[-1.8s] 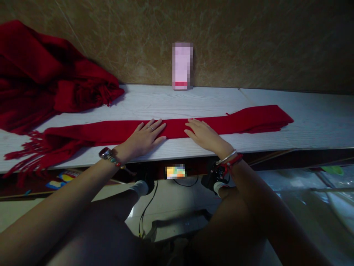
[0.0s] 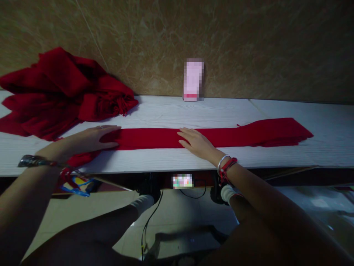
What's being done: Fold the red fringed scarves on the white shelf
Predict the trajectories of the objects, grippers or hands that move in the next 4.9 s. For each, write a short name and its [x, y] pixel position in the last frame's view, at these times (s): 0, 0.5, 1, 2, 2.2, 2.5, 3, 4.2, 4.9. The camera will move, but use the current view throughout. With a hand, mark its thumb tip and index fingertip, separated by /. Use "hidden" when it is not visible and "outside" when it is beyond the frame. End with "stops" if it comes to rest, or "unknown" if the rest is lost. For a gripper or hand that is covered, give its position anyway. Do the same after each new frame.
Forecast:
red fringed scarf: [174, 138] [167, 138] [170, 139] [173, 140] [173, 140] [174, 139] [172, 140] [175, 139] [191, 139]
left hand: [122, 144]/[121, 129] [87, 143]/[84, 131] unknown
right hand: [179, 141]/[175, 134] [174, 145]/[168, 140] [139, 150]/[133, 144] [151, 146]/[136, 144] [150, 146]/[135, 144] [148, 145]/[134, 142] [146, 149]/[134, 147] [155, 163]/[150, 147] [189, 143]/[185, 133]

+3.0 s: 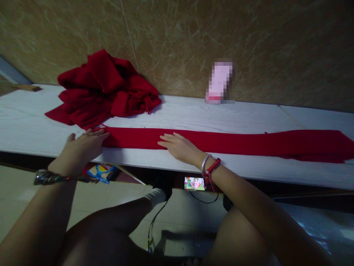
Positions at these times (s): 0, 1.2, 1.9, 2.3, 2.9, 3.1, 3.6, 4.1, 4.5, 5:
red fringed scarf: [198, 142] [202, 141] [220, 143] stops
left hand: [98, 139]/[108, 136] [158, 140]/[158, 130] [194, 141]/[192, 129] [194, 141]/[193, 129] [211, 146]/[208, 134] [194, 143]/[193, 132] [151, 133]/[147, 126] [176, 141]/[175, 129] [175, 139]/[174, 131] [204, 139]/[200, 127]
right hand: [168, 147]/[157, 144] [176, 162]/[172, 146] [211, 146]/[206, 135] [248, 145]/[242, 135] [226, 142]/[220, 132] [229, 143]/[222, 133] [223, 141]/[216, 130] [189, 142]/[185, 132] [235, 143]/[230, 132] [241, 144]/[237, 134]

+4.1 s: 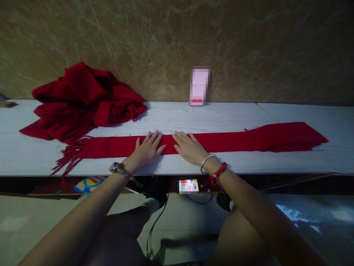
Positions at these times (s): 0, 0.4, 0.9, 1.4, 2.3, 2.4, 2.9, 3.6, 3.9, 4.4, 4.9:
left hand: [163, 145]/[161, 134] [161, 144]/[161, 136] [189, 141]/[185, 130] [201, 145]/[198, 135] [204, 152]/[205, 138] [203, 151]/[204, 139] [205, 154]/[205, 142] [194, 153]/[193, 140] [177, 151]/[177, 139] [130, 143]/[131, 136] [116, 138]/[114, 130]
right hand: [175, 146]/[171, 136] [219, 142]/[214, 132] [223, 142]/[220, 133] [238, 143]/[236, 135] [216, 148]/[209, 141] [217, 148]/[210, 141] [218, 155]/[208, 150] [206, 141]/[203, 129] [185, 142]/[182, 132] [184, 144]/[179, 134] [173, 144]/[170, 133]

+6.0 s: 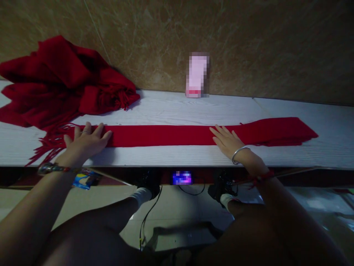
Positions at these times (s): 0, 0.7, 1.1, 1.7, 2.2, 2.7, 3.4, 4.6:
red fringed scarf: [184, 135] [184, 135] [184, 135] [196, 136] [195, 135] [195, 135] [195, 134] [241, 114]
right hand: [213, 138]/[208, 129] [250, 142]/[241, 133] [233, 147]/[221, 144] [217, 144]/[208, 141] [217, 144]/[202, 140] [212, 143]/[206, 145] [214, 139]/[208, 140] [324, 87]/[305, 87]

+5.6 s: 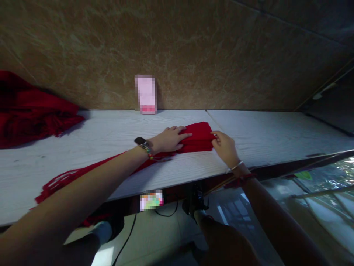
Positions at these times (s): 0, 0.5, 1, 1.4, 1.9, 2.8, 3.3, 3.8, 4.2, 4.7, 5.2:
red fringed scarf: [188, 140] [135, 143] [133, 141] [138, 142] [161, 141] [162, 143] [161, 142] [155, 138] [156, 141] [155, 142] [159, 141]
left hand: [182, 145]/[190, 136] [121, 155]/[130, 131] [95, 144]/[114, 136] [98, 154]/[119, 140] [156, 147]/[160, 129] [146, 138]/[166, 128] [146, 152]/[161, 135] unknown
right hand: [215, 141]/[207, 134] [179, 141]/[173, 133] [183, 144]/[177, 136] [190, 142]/[185, 134] [188, 139]/[178, 135] [198, 134]/[189, 131] [194, 145]/[187, 141] [195, 137]/[186, 131] [192, 138]/[187, 127] [192, 139]/[182, 130] [194, 142]/[183, 130]

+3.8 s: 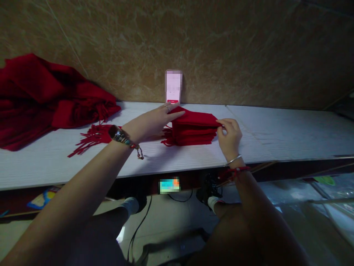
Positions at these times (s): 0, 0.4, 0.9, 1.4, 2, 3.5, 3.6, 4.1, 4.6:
red fringed scarf: [183, 128] [183, 131] [183, 131] [186, 131] [194, 130] [198, 128] [197, 128] [198, 129] [197, 132]
right hand: [221, 129]/[212, 123] [217, 130]/[212, 120] [217, 131]/[208, 122] [218, 134]/[208, 122] [209, 127]/[203, 120] [214, 119]/[214, 110] [213, 116]/[213, 110] [219, 115]/[213, 110] [212, 127]/[206, 120]

